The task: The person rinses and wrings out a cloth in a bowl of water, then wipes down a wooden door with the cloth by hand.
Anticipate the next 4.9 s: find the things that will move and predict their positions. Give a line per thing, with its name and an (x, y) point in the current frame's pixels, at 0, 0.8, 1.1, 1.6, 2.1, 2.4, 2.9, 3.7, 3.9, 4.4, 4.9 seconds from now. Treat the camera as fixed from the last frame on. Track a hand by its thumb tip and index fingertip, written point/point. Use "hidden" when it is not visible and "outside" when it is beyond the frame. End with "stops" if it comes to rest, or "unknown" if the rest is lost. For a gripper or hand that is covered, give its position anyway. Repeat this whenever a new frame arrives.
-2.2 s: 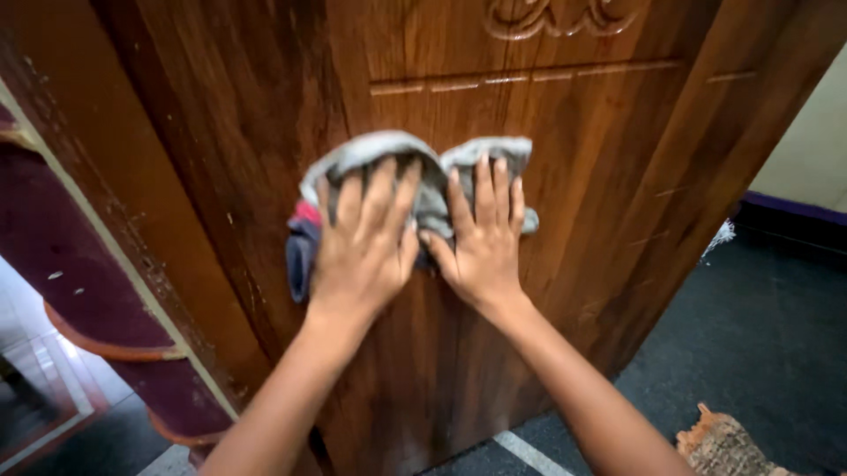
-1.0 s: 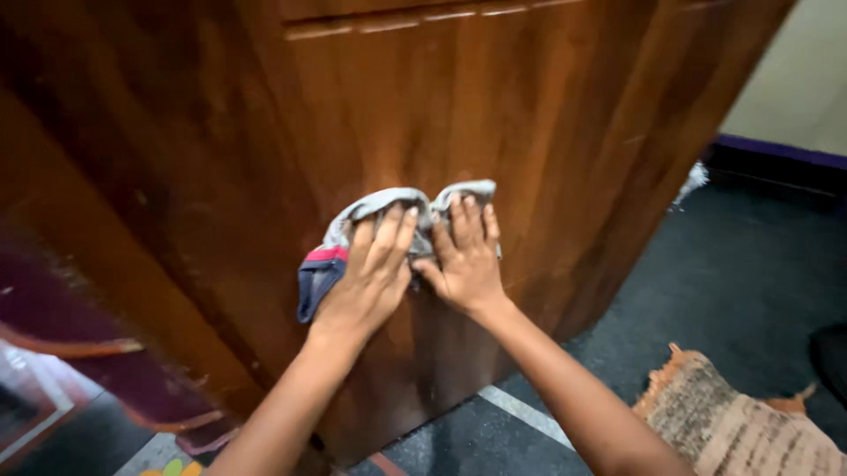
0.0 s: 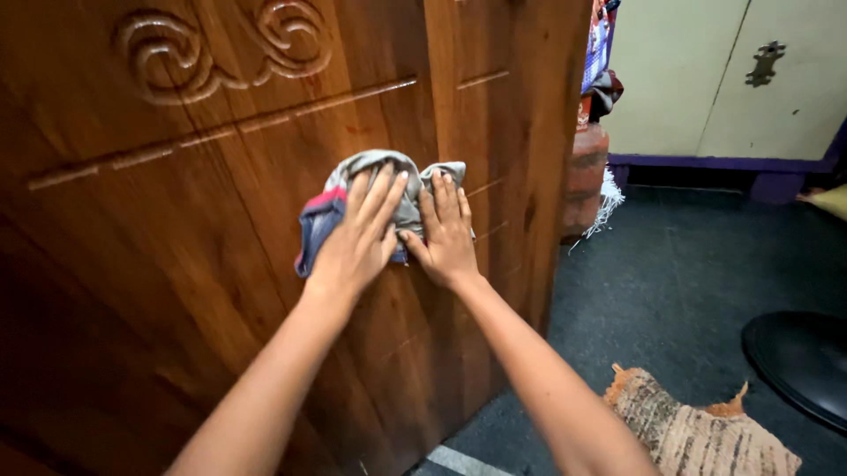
grey cloth with navy and pink trim: (380, 205) (441, 101) outside (452, 61) (399, 13) (414, 3) outside outside (519, 45) (560, 22) (563, 114)
left hand: (390, 229)/(397, 177) (466, 148)/(474, 67) (477, 44)/outside (449, 73)/(461, 24) (387, 37)/outside (414, 31)/outside (474, 19)/outside (507, 37)/outside (513, 88)/(528, 45) (553, 73)/(569, 29) (565, 152)/(581, 115)
right hand: (403, 233)/(423, 186) (480, 122)/(508, 69) outside (496, 64)/(516, 57) (430, 23)/outside (452, 32)/outside (503, 27)/outside (533, 31)/outside (548, 76)/(579, 29) (589, 43)/outside (582, 152)/(615, 119)

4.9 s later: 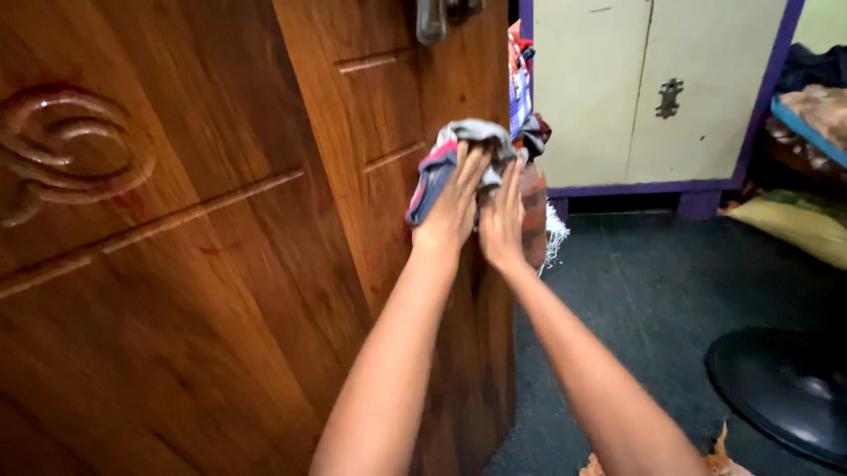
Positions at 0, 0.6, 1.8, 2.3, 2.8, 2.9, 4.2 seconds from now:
grey cloth with navy and pink trim: (463, 161) (454, 158) (435, 221) (420, 230) (445, 303) (446, 298) (507, 303)
left hand: (470, 200)/(481, 161) (472, 205)/(481, 151) (447, 257)/(460, 215) (429, 259)/(440, 220) (448, 317)/(461, 279) (453, 315)/(469, 278) (507, 325)/(523, 299)
right hand: (488, 198)/(516, 163) (501, 180)/(515, 150) (450, 248)/(480, 211) (437, 259)/(470, 219) (451, 315)/(469, 281) (462, 309)/(483, 280) (513, 324)/(523, 308)

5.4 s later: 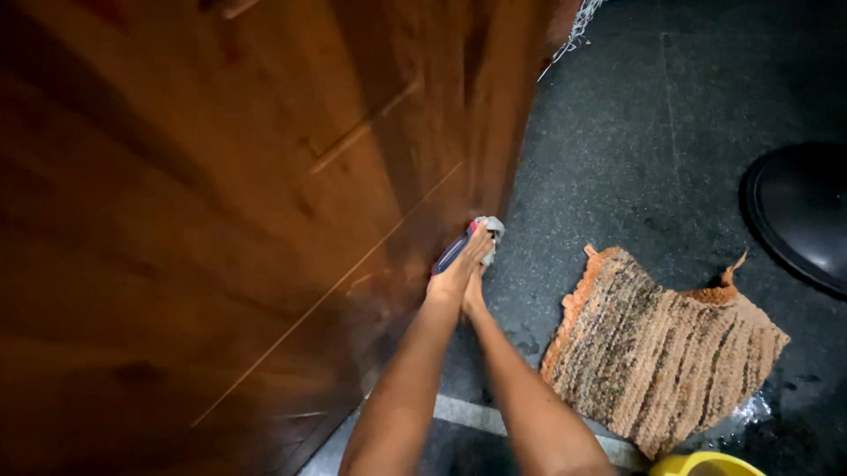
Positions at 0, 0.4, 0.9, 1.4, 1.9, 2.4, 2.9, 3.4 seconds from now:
grey cloth with navy and pink trim: (475, 242) (469, 243) (393, 241) (273, 310) (174, 379) (138, 416) (159, 389) (192, 372)
left hand: (455, 273)/(492, 252) (461, 280)/(496, 253) (389, 296)/(420, 251) (255, 386)/(280, 336) (159, 456)/(165, 406) outside/(109, 458) (145, 463)/(137, 420) (192, 438)/(179, 393)
right hand: (452, 260)/(479, 238) (467, 245)/(484, 229) (420, 234)/(470, 211) (319, 292)/(386, 259) (221, 354)/(292, 305) (200, 386)/(249, 332) (218, 374)/(250, 317) (241, 369)/(259, 317)

